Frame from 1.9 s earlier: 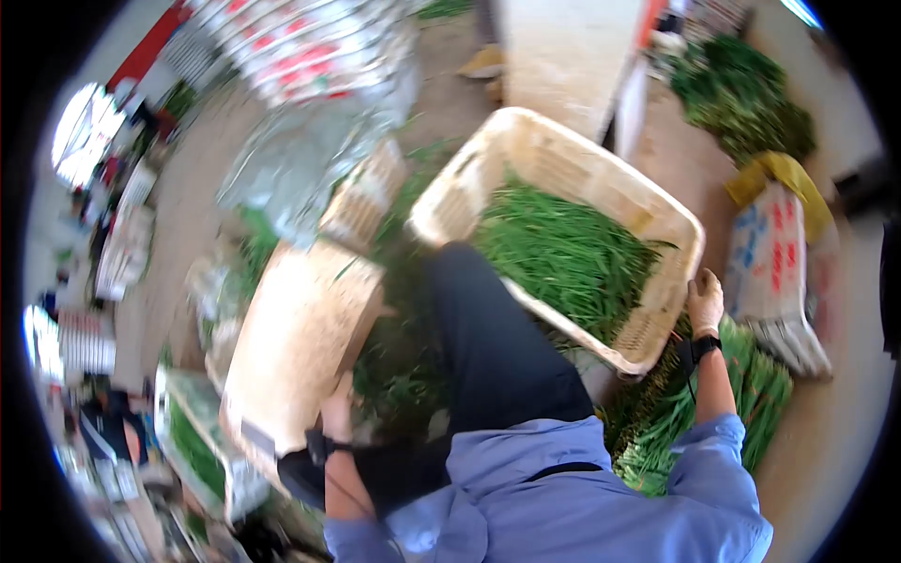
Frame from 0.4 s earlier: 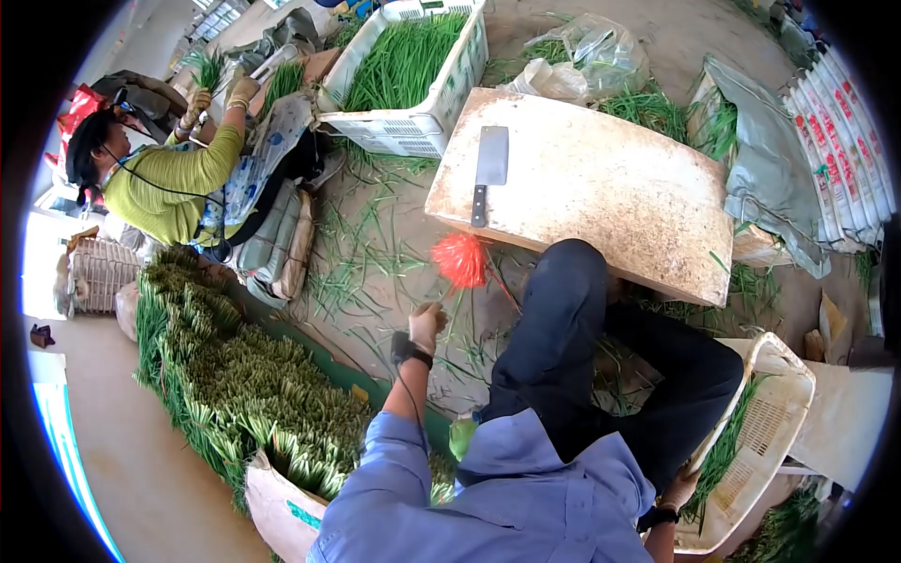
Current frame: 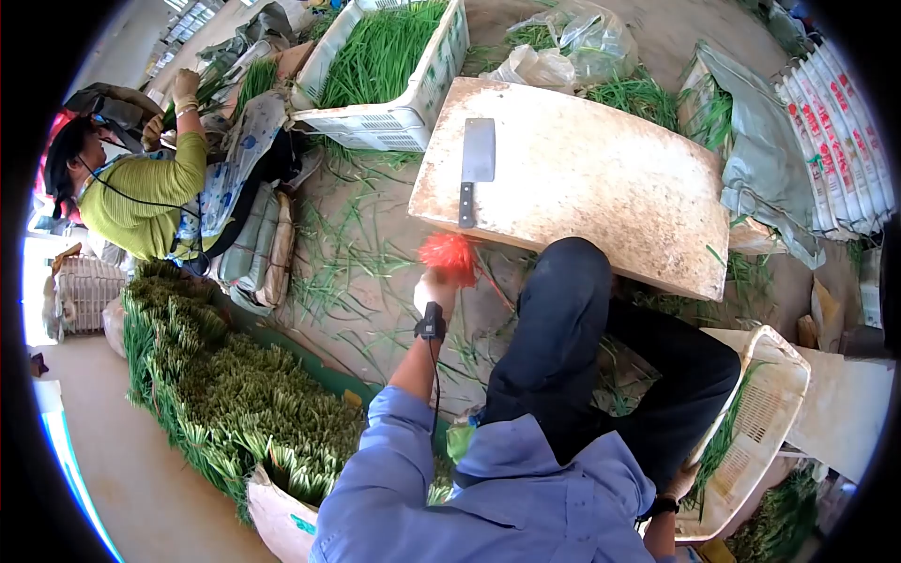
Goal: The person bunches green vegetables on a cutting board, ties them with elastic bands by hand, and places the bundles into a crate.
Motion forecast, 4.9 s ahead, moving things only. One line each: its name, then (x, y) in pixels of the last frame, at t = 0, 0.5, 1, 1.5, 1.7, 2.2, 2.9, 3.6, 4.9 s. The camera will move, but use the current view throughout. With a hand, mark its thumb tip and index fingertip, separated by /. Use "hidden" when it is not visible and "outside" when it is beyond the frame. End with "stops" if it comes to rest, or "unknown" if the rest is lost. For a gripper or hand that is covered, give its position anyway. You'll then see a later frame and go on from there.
cream plastic crate: (735, 429) (744, 440) (739, 443) (741, 440) (740, 435) (718, 415) stops
thin red tie: hidden (456, 205) (681, 221) (594, 196) (609, 200) (645, 222) stops
left hand: (453, 271)/(444, 272) (444, 213)/(452, 220) (630, 197)/(629, 204) (552, 186)/(545, 194) (582, 191)/(571, 191) (693, 274)/(684, 275) stops
right hand: (686, 456)/(692, 458) (684, 459)/(690, 461) (684, 462)/(686, 466) (683, 463)/(695, 461) (701, 463)/(693, 456) (728, 417)/(731, 421) (747, 461)/(747, 458) (715, 358)/(712, 357) (696, 403)/(699, 395)

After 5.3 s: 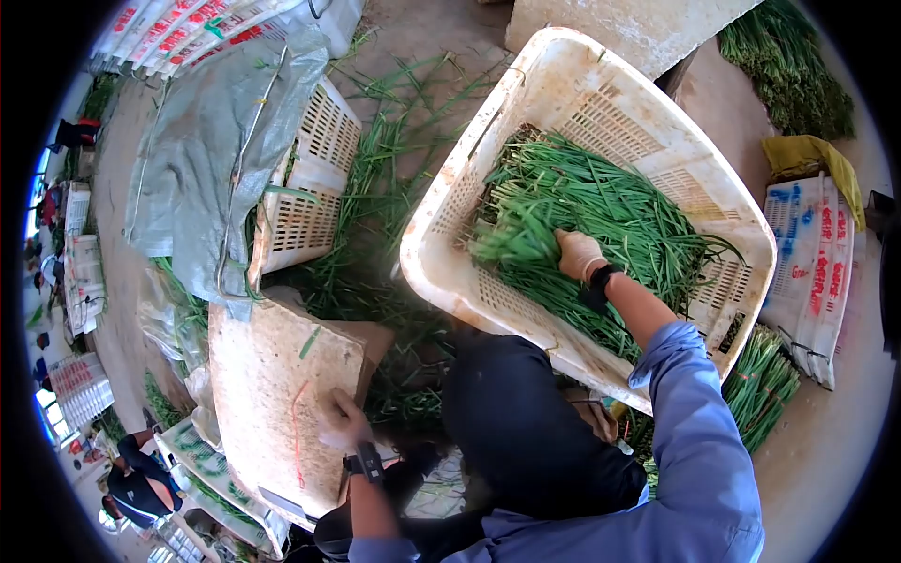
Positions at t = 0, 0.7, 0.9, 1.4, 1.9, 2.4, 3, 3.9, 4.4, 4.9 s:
bunch of green chives: hidden hidden hidden (568, 263) (539, 262) (542, 267) (550, 280) (566, 298) (609, 287) (675, 335)
left hand: (337, 389)/(335, 394) (336, 390)/(339, 397) (337, 390)/(340, 398) (336, 392)/(337, 397) (337, 390)/(340, 398) (337, 391)/(339, 398) (337, 392)/(339, 398) (336, 391)/(336, 397) (337, 391)/(335, 397) (319, 440)/(314, 426)
right hand: (565, 254)/(561, 241) (549, 236)/(550, 210) (545, 230)/(543, 218) (540, 274)/(535, 231) (486, 254)/(500, 219) (497, 270)/(496, 248) (509, 282)/(501, 258) (532, 306)/(489, 272) (583, 286)/(557, 240) (667, 327)/(663, 292)

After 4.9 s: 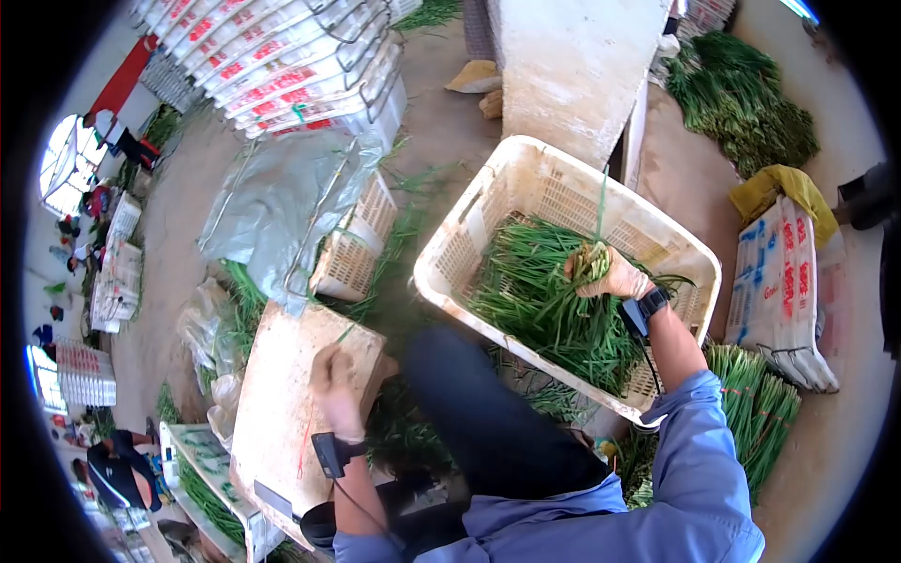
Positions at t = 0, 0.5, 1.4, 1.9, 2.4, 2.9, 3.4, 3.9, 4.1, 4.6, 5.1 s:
bunch of green chives: (588, 303) (543, 300) (526, 313) (633, 263) (422, 168) (225, 385) (312, 427) (309, 431) (317, 428) (307, 429) (305, 438)
left hand: (342, 354)/(341, 348) (545, 336)/(544, 333) (519, 345)/(504, 296) (334, 449)/(331, 430) (317, 451)/(292, 445) (310, 468)/(313, 458) (325, 465)/(347, 438) (350, 465)/(367, 444) (360, 469)/(367, 445) (358, 479)/(357, 451) (345, 478)/(349, 447)
right hand: (579, 297)/(570, 273) (559, 337)/(546, 310) (583, 274)/(582, 258) (642, 172)/(644, 142) (430, 10)/outside (200, 376)/(180, 361) (361, 468)/(353, 478) (349, 468)/(318, 471) (299, 412)/(284, 411) (313, 316)/(315, 314) (223, 262)/(226, 262)

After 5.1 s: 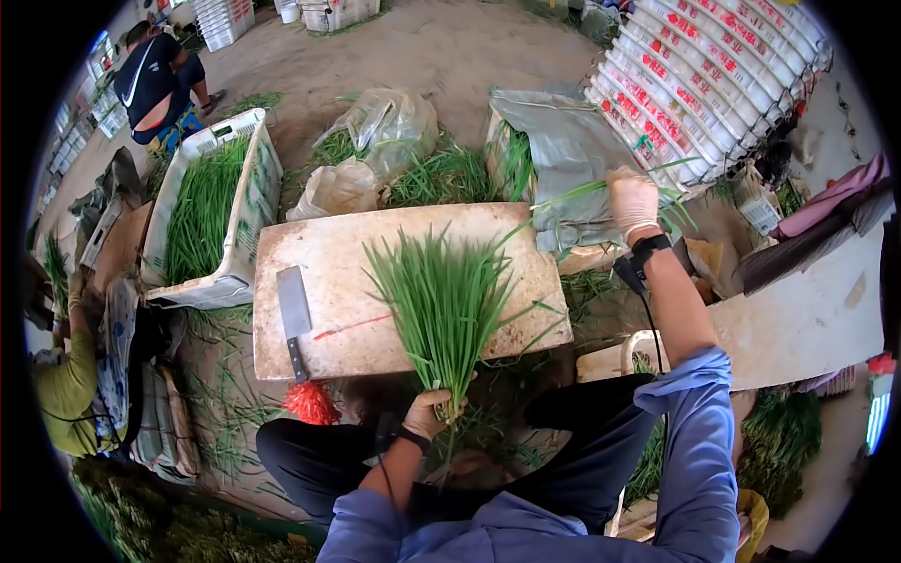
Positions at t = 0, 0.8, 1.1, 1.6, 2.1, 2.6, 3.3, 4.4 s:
bunch of green chives: (443, 324) (441, 329) (441, 327) (472, 342) (464, 339) (487, 354) (521, 265) (500, 333)
left hand: (446, 394)/(465, 372) (450, 385)/(463, 371) (449, 384)/(459, 377) (491, 419)/(493, 395) (502, 423)/(500, 394) (490, 375)/(494, 363) (538, 316)/(540, 284) (500, 333)/(500, 306)
right hand: (615, 183)/(612, 184) (449, 337)/(441, 335) (488, 353)/(491, 335) (473, 355)/(471, 338) (460, 395)/(494, 357) (477, 412)/(506, 362) (502, 318)/(498, 285) (502, 370)/(504, 297)

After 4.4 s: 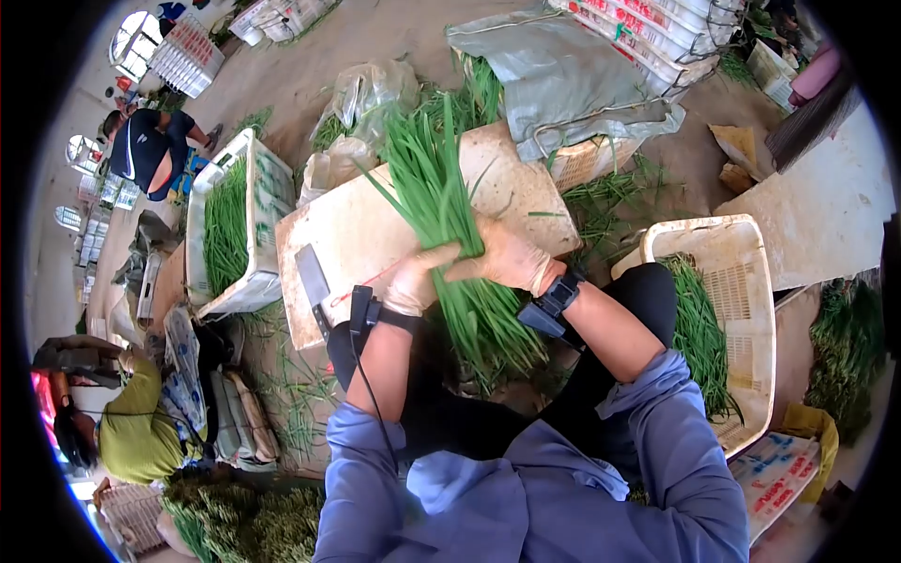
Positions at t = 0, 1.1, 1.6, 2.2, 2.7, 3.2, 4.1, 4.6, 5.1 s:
bunch of green chives: (450, 246) (379, 337) (376, 328) (373, 327) (352, 319) (373, 325) (373, 327) (374, 329) (358, 324)
left hand: (452, 246)/(460, 222) (372, 309)/(387, 294) (363, 309)/(378, 292) (361, 308)/(370, 293) (330, 302)/(339, 293) (347, 303)/(357, 293) (344, 305)/(351, 292) (348, 306)/(356, 302) (327, 306)/(337, 299)
right hand: (444, 281)/(444, 210) (462, 383)/(450, 368) (437, 363)/(436, 354) (439, 382)/(446, 369) (532, 365)/(528, 362) (463, 345)/(460, 310) (467, 359)/(461, 349) (449, 343)/(461, 339) (498, 364)/(505, 353)

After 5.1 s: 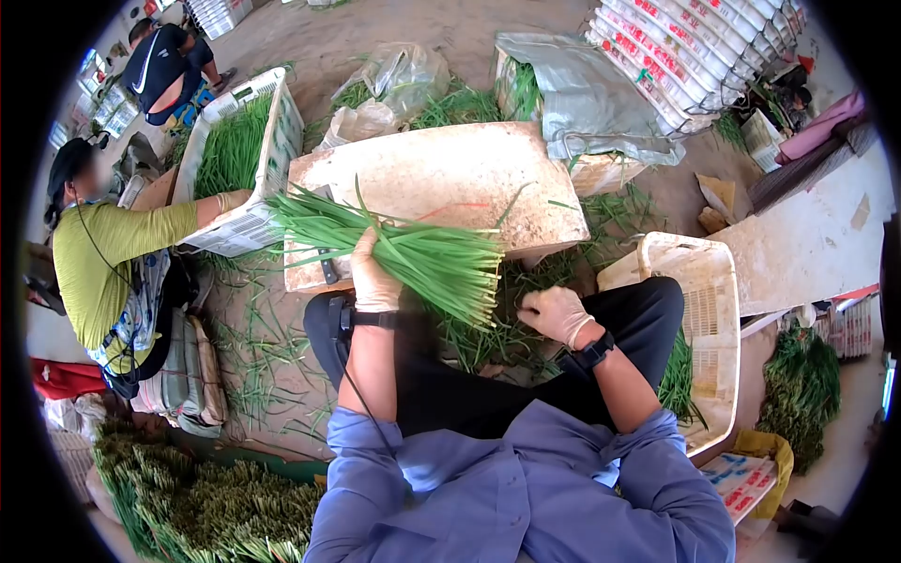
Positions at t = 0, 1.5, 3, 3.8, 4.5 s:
bunch of green chives: (397, 251) (395, 277) (403, 268) (408, 260) (412, 238)
left hand: (370, 224)/(381, 220) (362, 277)/(371, 265) (378, 248)/(381, 225) (382, 236)/(385, 229) (424, 229)/(427, 224)
right hand: (523, 317)/(528, 310) (519, 279)/(512, 276) (524, 287)/(520, 280) (516, 295)/(518, 289) (449, 331)/(475, 239)

